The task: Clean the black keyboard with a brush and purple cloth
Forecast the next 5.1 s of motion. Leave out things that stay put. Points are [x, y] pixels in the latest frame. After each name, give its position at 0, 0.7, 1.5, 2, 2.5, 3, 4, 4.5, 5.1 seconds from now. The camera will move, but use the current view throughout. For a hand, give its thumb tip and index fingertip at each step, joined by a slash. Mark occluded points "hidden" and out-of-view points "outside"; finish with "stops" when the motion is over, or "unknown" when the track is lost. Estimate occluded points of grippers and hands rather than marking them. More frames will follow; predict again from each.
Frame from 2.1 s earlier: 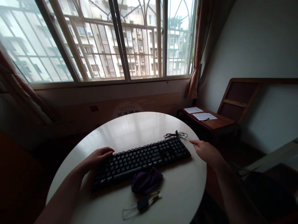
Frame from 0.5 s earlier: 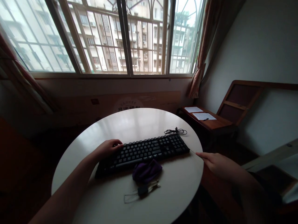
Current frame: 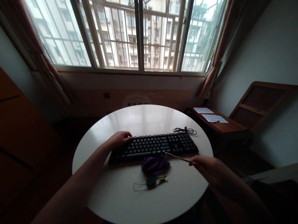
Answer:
small toothbrush-style cleaning brush: [181, 159] [141, 185] [149, 173] [184, 136] [180, 135] [177, 135] [129, 172] [116, 166] [126, 166]
purple cloth: [156, 164] [150, 170] [152, 170] [157, 172] [163, 171] [165, 168] [160, 181] stops
left hand: [134, 138]/[132, 139] [135, 139]/[133, 140] [131, 139]/[131, 140] [152, 156]/[147, 153] [155, 171]/[155, 166] [153, 168]/[155, 168] [129, 133]/[128, 136] [130, 137]/[131, 139] [130, 137]/[131, 139]
right hand: [195, 165]/[190, 168] [155, 182]/[150, 183] [160, 172]/[162, 178] [185, 143]/[181, 147] [183, 144]/[179, 147] [181, 145]/[178, 149] [147, 174]/[134, 171] [131, 168]/[119, 166] [142, 170]/[128, 167]

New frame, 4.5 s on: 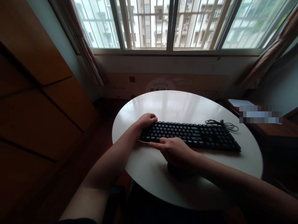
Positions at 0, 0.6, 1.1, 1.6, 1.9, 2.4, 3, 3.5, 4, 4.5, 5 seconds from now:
small toothbrush-style cleaning brush: [147, 143] [156, 145] [154, 145] [178, 148] [194, 148] [224, 152] [294, 154] [189, 111] [167, 112] [137, 112] [140, 122]
left hand: [157, 120]/[157, 121] [157, 119]/[157, 121] [156, 119]/[157, 121] [157, 119]/[157, 121] [157, 119]/[157, 121] [157, 118]/[157, 120] [157, 117]/[156, 120] [158, 112]/[158, 115] [168, 111]/[168, 113] [139, 113]/[139, 117] [141, 124]/[141, 128]
right hand: [161, 148]/[149, 144] [171, 153]/[157, 146] [170, 155]/[155, 146] [199, 158]/[180, 148] [217, 159]/[198, 150] [248, 168]/[228, 154] outside/[297, 157] [204, 122]/[195, 108] [178, 130]/[172, 113] [201, 115]/[196, 111] [194, 122]/[188, 119]

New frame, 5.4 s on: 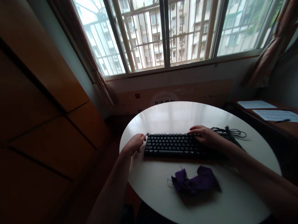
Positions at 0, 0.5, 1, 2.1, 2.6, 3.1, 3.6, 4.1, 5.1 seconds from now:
small toothbrush-style cleaning brush: [145, 137] [144, 143] [142, 154] [184, 119] [204, 108] [243, 119] [232, 120] [226, 130] [228, 129]
left hand: [146, 138]/[147, 141] [146, 140]/[146, 145] [142, 155]/[141, 163] [185, 116]/[185, 119] [165, 125]/[164, 127] [165, 132]/[165, 132] [169, 139]/[169, 132] stops
right hand: [194, 136]/[187, 135] [192, 140]/[185, 135] [191, 140]/[185, 136] [193, 131]/[188, 122] [208, 118]/[204, 106] [242, 130]/[243, 118] [237, 130]/[232, 121] [236, 132]/[227, 130] [239, 128]/[230, 127]

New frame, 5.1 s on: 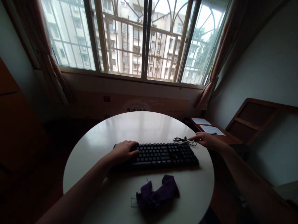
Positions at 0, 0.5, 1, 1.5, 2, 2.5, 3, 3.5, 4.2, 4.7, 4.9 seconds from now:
small toothbrush-style cleaning brush: [187, 141] [199, 142] [185, 145] [179, 147] [183, 156] [179, 150] [183, 157] [190, 171] [185, 161] [181, 153] [178, 148]
right hand: [194, 140]/[189, 139] [205, 141]/[201, 140] [189, 151]/[185, 144] [183, 154]/[179, 148] [189, 166]/[183, 158] [183, 157]/[179, 150] [190, 168]/[184, 160] [200, 189]/[191, 174] [192, 176]/[186, 163] [186, 165]/[182, 156] [181, 155]/[178, 148]

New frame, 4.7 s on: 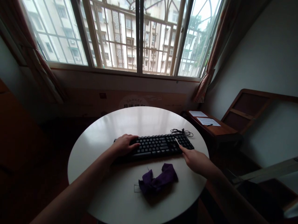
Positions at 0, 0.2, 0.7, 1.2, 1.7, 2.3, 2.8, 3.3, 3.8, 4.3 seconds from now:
small toothbrush-style cleaning brush: [179, 144] [176, 139] [189, 159] [169, 140] [168, 142] [168, 142] [174, 157] [180, 166] [169, 139] [171, 150]
right hand: [184, 154]/[180, 146] [179, 146]/[176, 140] [196, 170]/[187, 160] [174, 148]/[169, 141] [170, 147]/[167, 142] [171, 149]/[168, 142] [181, 171]/[175, 159] [191, 182]/[182, 168] [173, 147]/[170, 140] [178, 162]/[173, 152]

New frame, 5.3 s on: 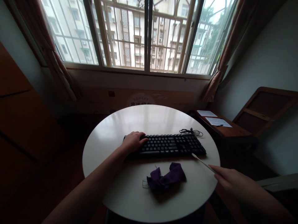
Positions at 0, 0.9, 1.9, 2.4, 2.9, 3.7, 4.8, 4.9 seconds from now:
small toothbrush-style cleaning brush: [204, 164] [154, 134] [134, 134] [130, 138] [137, 138] [156, 137] [181, 135] [181, 135]
left hand: [147, 139]/[146, 136] [122, 125]/[124, 128] [123, 125]/[127, 131] [125, 127]/[129, 131] [128, 146]/[132, 136] [128, 144]/[132, 136] [130, 142]/[132, 136] [130, 142]/[132, 136]
right hand: [213, 174]/[203, 167] [162, 136]/[158, 136] [141, 134]/[137, 134] [140, 139]/[131, 139] [147, 138]/[140, 139] [165, 137]/[160, 137] [190, 136]/[184, 136] [191, 136]/[185, 135]

